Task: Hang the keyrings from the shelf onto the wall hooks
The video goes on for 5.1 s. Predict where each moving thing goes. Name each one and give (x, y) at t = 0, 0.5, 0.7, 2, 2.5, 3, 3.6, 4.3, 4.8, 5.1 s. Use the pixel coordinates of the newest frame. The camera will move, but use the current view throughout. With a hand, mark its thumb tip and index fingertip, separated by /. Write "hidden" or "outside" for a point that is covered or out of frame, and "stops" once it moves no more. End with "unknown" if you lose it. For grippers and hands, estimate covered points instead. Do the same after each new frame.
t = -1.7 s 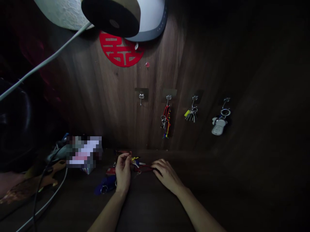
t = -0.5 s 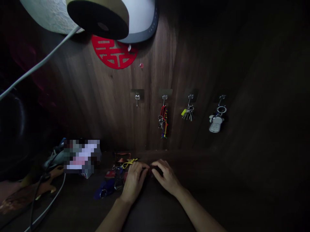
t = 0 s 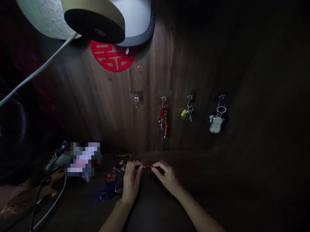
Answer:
key on red cord: (148, 168) (156, 161) (160, 151) (164, 116) stops
keys on yellow cord: (125, 167) (125, 167) (125, 167) (125, 167) (125, 167) (125, 167) (134, 167) (150, 170) stops
left hand: (141, 167)/(143, 166) (145, 168)/(147, 168) (148, 171)/(150, 172) (148, 172)/(151, 175) (148, 172)/(150, 176) (145, 170)/(148, 172) (129, 166)/(131, 166) (146, 169)/(146, 161) (150, 171)/(153, 169) (146, 166)/(151, 167)
right hand: (153, 167)/(152, 170) (158, 153)/(157, 157) (161, 142)/(160, 146) (165, 107)/(163, 108) (165, 121)/(165, 112) (162, 152)/(159, 145) (157, 168)/(152, 167) (152, 168)/(150, 171) (156, 163)/(155, 164) (158, 162)/(158, 163)

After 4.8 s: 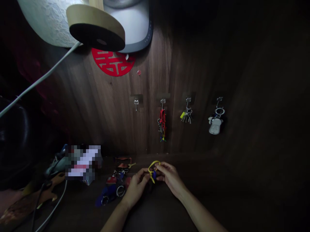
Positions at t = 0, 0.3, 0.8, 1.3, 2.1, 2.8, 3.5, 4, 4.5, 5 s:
keys on yellow cord: (153, 172) (152, 171) (156, 170) (154, 164) (167, 118) (163, 117) (162, 120) stops
key on brown cord: (124, 161) (124, 161) (124, 161) (124, 161) (124, 161) (124, 161) (124, 161) (124, 161) (125, 163) (152, 174)
left hand: (151, 174)/(154, 171) (147, 169)/(152, 169) (155, 184)/(154, 179) (150, 174)/(152, 184) (152, 176)/(153, 181) (152, 176)/(152, 180) (153, 179)/(153, 181) (148, 177)/(152, 178) (136, 174)/(138, 166) (141, 178)/(150, 169)
right hand: (157, 165)/(156, 166) (159, 164)/(158, 165) (159, 159)/(163, 167) (158, 156)/(155, 153) (166, 111)/(164, 111) (162, 115)/(163, 113) (162, 137)/(162, 124) (161, 165)/(157, 160) (160, 169)/(156, 170) (160, 171)/(154, 171)

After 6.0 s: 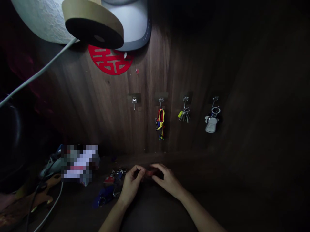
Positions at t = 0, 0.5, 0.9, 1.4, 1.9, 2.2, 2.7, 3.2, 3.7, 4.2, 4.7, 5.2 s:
key on brown cord: (150, 173) (148, 166) (159, 138) (161, 115) (161, 119) stops
small bright blue fob keyring: (114, 159) (114, 159) (114, 159) (114, 159) (114, 159) (114, 159) (114, 159) (114, 159) (114, 159) (112, 157) (121, 152) (130, 125)
keyring with red tag: (125, 178) (125, 178) (125, 178) (125, 178) (125, 178) (125, 178) (125, 178) (123, 176) (143, 174) (139, 177) stops
left hand: (145, 169)/(145, 174) (145, 169)/(145, 167) (149, 175)/(150, 175) (148, 174)/(150, 175) (148, 175)/(150, 176) (148, 175)/(150, 175) (152, 184)/(156, 185) (138, 176)/(138, 172) (142, 175)/(147, 170) (111, 163)/(116, 162) (119, 147)/(121, 151) (130, 118)/(129, 115)
right hand: (153, 176)/(150, 169) (154, 165)/(153, 168) (162, 133)/(161, 135) (164, 106)/(165, 110) (164, 118)/(164, 120) (163, 131)/(164, 128) (158, 165)/(156, 166) (158, 172)/(154, 174) stops

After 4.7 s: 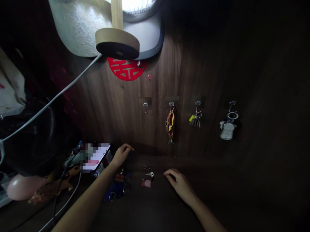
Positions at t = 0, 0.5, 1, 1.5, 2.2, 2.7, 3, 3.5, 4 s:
small bright blue fob keyring: (132, 152) (141, 127) (144, 117) (145, 119) stops
dark navy fob keyring: (127, 175) (127, 175) (127, 175) (127, 175) (127, 175) (127, 175) (127, 175) (126, 175) (136, 170)
left hand: (130, 147)/(132, 151) (141, 121)/(140, 117) (146, 115)/(147, 112) (147, 119)/(145, 115) (144, 139)/(144, 135) (129, 159)/(133, 157) (119, 166)/(124, 165) (123, 173)/(124, 176) (132, 167)/(134, 168)

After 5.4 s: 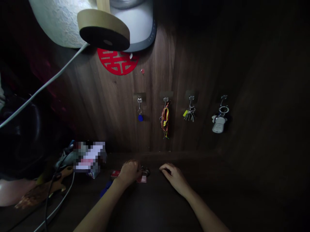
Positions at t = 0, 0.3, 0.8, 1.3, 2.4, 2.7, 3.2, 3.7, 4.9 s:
keyring with red tag: (143, 175) (141, 173) (146, 144) (139, 126) (141, 128) stops
dark navy fob keyring: hidden hidden (132, 166) (132, 166) (132, 166) (132, 166) (132, 166) (131, 165) (137, 170)
left hand: (139, 170)/(140, 170) (139, 161)/(143, 160) (142, 135)/(143, 137) (141, 111)/(139, 109) (140, 132)/(137, 129) (135, 141)/(133, 140) (121, 158)/(123, 156) (120, 171)/(126, 167) (128, 163)/(132, 161)

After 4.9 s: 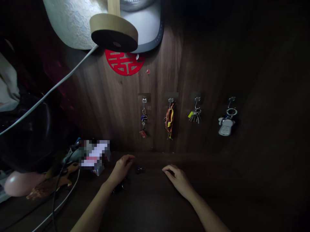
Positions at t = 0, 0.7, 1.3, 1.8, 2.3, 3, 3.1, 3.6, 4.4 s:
dark navy fob keyring: (140, 169) (144, 167) (144, 155) (144, 131) (145, 120) (144, 122) stops
left hand: (131, 162)/(135, 160) (143, 162)/(143, 165) (142, 145)/(143, 146) (147, 122)/(146, 124) (146, 109)/(145, 111) (145, 125)/(142, 127) (145, 129)/(142, 129) (141, 150)/(138, 149) (115, 169)/(119, 167)

